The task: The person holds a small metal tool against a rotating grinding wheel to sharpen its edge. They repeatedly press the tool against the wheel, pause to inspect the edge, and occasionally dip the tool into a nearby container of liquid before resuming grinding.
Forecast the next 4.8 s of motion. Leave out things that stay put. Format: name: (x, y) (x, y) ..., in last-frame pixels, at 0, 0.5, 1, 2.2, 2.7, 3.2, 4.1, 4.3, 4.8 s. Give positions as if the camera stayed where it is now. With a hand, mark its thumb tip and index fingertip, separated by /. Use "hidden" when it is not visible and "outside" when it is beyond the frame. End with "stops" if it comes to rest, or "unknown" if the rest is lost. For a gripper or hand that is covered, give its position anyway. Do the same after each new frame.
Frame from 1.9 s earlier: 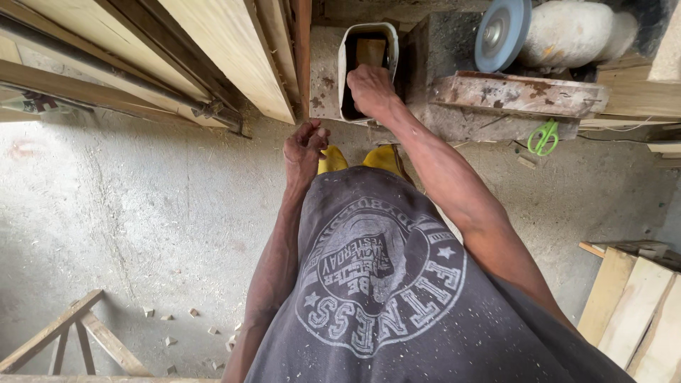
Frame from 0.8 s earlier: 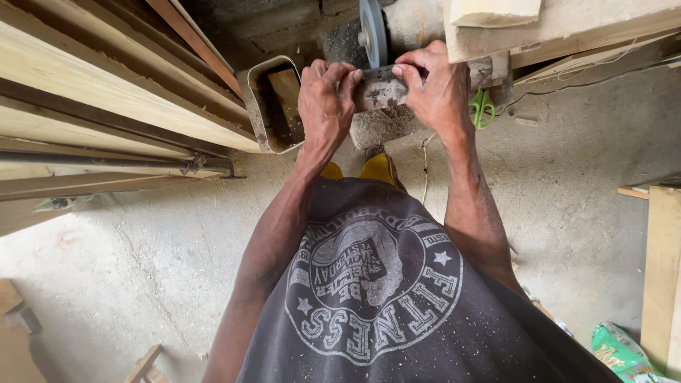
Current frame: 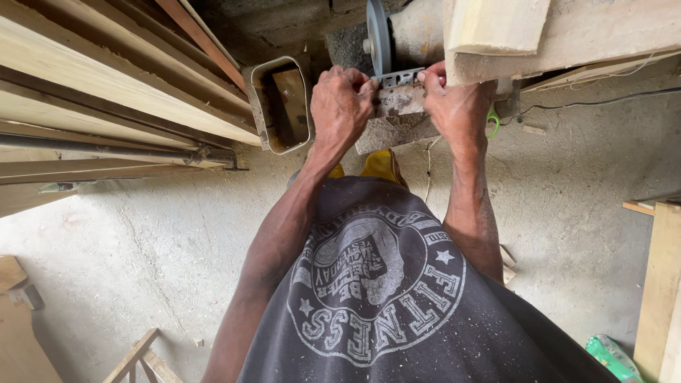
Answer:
small slotted metal blade: (399, 78) (380, 80) (359, 86) (373, 81) (361, 86) (408, 79) (314, 110) (255, 155) (195, 210)
left hand: (372, 81)/(364, 86) (356, 86)/(347, 91) (336, 90)/(328, 92) (350, 87)/(342, 88) (338, 91)/(333, 93) (378, 83)/(371, 86) (293, 116)/(285, 111) (244, 149)/(232, 144) (185, 203)/(175, 197)
right hand: (432, 71)/(435, 73) (413, 74)/(412, 82) (384, 80)/(390, 84) (400, 76)/(406, 84) (388, 80)/(394, 85) (434, 75)/(446, 75) (338, 119)/(344, 112) (279, 168)/(279, 165) (222, 220)/(211, 223)

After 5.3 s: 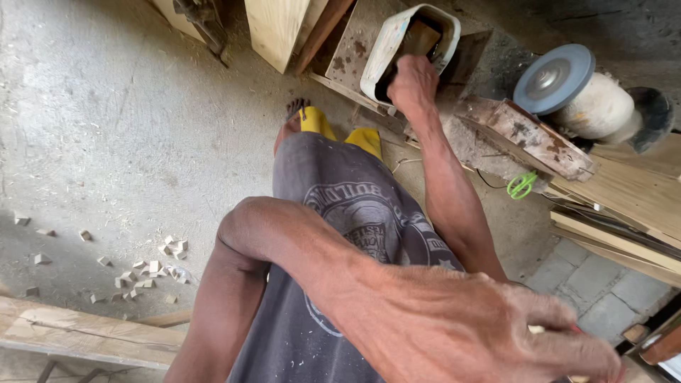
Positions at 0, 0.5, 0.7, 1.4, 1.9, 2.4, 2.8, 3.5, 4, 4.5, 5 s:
small slotted metal blade: (473, 93) (498, 90) (508, 89) (609, 121) (597, 120) (605, 128) (597, 123) (586, 107) (600, 132) (591, 125) (591, 112)
left hand: outside/(587, 380) (516, 280)/(536, 271) (494, 87)/(503, 64) (600, 113)/(589, 104) (583, 108)/(568, 101) (596, 117)/(583, 109) (587, 108)/(573, 106) (565, 96)/(553, 90) (589, 119)/(576, 116) (579, 111)/(565, 108) (570, 100)/(557, 95)
right hand: (398, 85)/(399, 77) (434, 72)/(433, 68) (524, 100)/(528, 94) (626, 132)/(632, 129) (618, 135)/(614, 138) (619, 142)/(616, 153) (611, 137)/(609, 143) (610, 124)/(608, 132) (613, 146)/(618, 156) (607, 139)/(603, 146) (614, 127)/(613, 136)

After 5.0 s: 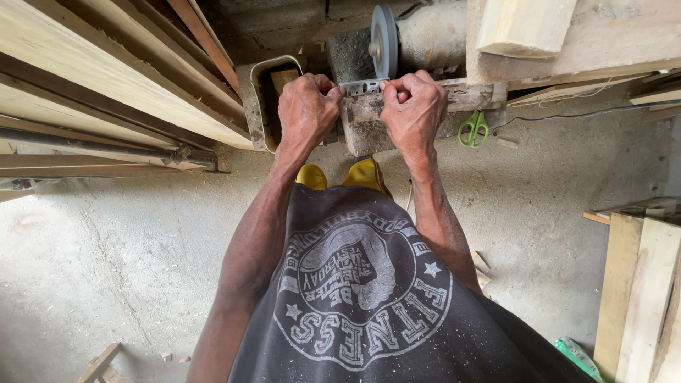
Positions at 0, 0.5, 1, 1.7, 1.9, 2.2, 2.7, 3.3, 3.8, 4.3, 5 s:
small slotted metal blade: (362, 86) (386, 87) (406, 83) (361, 89) (367, 87) (387, 88) (404, 85) (351, 94) (243, 149) (226, 151) (207, 154)
left hand: (339, 90)/(333, 91) (361, 89)/(356, 91) (379, 87)/(373, 87) (337, 92)/(332, 94) (340, 92)/(335, 94) (360, 90)/(355, 91) (377, 87)/(373, 86) (327, 96)/(323, 97) (234, 145)/(231, 137) (177, 210)/(180, 202) (155, 359)/(128, 353)
right hand: (385, 85)/(392, 91) (412, 83)/(416, 90) (429, 83)/(442, 84) (385, 86)/(391, 92) (392, 84)/(397, 91) (415, 85)/(416, 92) (426, 87)/(431, 92) (375, 91)/(382, 98) (263, 166)/(262, 164) (248, 143)/(250, 144) (225, 152)/(220, 148)

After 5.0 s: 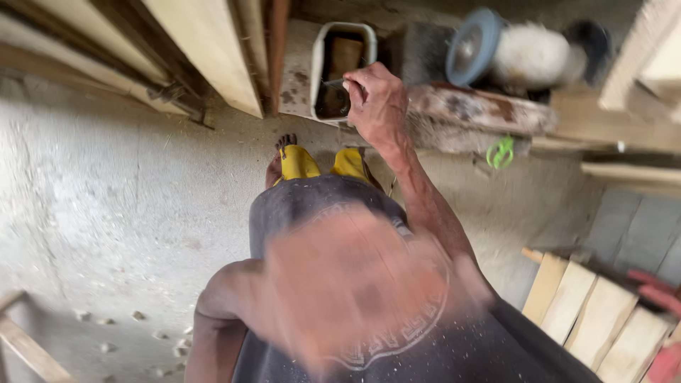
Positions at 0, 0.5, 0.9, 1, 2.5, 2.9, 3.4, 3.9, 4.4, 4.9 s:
small slotted metal blade: (336, 82) (509, 109) (512, 101) (510, 99) (509, 105) (495, 98) (497, 99) (521, 108) (504, 103) (494, 96)
left hand: (419, 261)/(442, 243) (482, 105)/(479, 97) (495, 97)/(484, 93) (495, 96)/(483, 94) (490, 96)/(482, 94) (473, 91)/(463, 91) (475, 92)/(464, 91) (507, 101)/(497, 98) (482, 95)/(472, 95) (472, 91)/(462, 89)
right hand: (356, 88)/(354, 82) (532, 120)/(535, 113) (530, 106)/(537, 101) (525, 106)/(533, 103) (525, 112)/(525, 119) (517, 105)/(521, 113) (520, 107)/(523, 115) (535, 118)/(538, 124) (525, 110)/(526, 118) (516, 105)/(518, 114)

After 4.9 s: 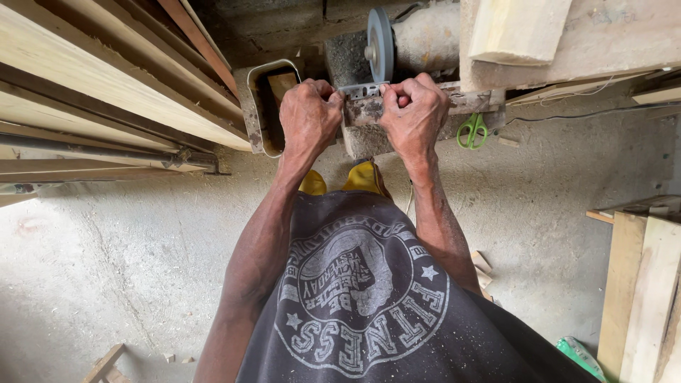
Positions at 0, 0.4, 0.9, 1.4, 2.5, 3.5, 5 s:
small slotted metal blade: (363, 89) (389, 90) (408, 85) (372, 89) (407, 86) (367, 88) (360, 95)
left hand: (339, 93)/(334, 94) (362, 92)/(357, 91) (380, 89)/(376, 87) (346, 92)/(343, 94) (379, 89)/(373, 87) (341, 93)/(337, 93) (336, 97)/(331, 97)
right hand: (387, 88)/(394, 96) (414, 88)/(417, 94) (430, 86)/(434, 92) (397, 89)/(401, 92) (430, 87)/(437, 89) (390, 87)/(395, 93) (385, 94)/(391, 99)

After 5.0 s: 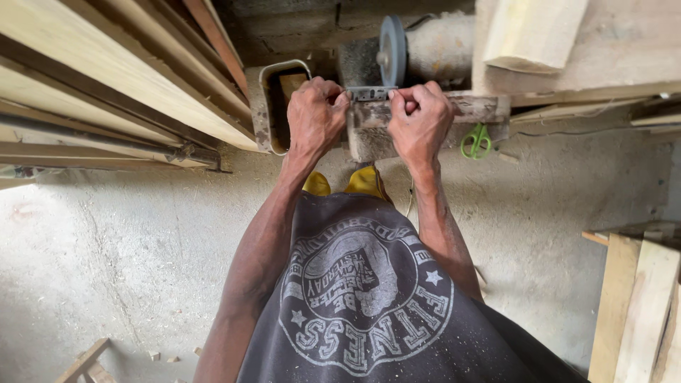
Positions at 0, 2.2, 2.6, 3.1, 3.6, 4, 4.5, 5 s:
small slotted metal blade: (370, 94) hidden (237, 157) (301, 150) (384, 116) (403, 92) (398, 93) (425, 90)
left hand: (346, 95)/(340, 94) (197, 188)/(199, 180) (224, 162)/(214, 149) (279, 154)/(273, 143) (359, 125)/(361, 112) (382, 98)/(376, 90) (377, 96)/(366, 95) (396, 92)/(391, 88)
right hand: (395, 94)/(400, 100) (249, 140)/(247, 138) (252, 154)/(250, 149) (319, 156)/(320, 144) (410, 124)/(408, 114) (425, 94)/(430, 91) (422, 92)/(428, 91) (453, 90)/(457, 95)

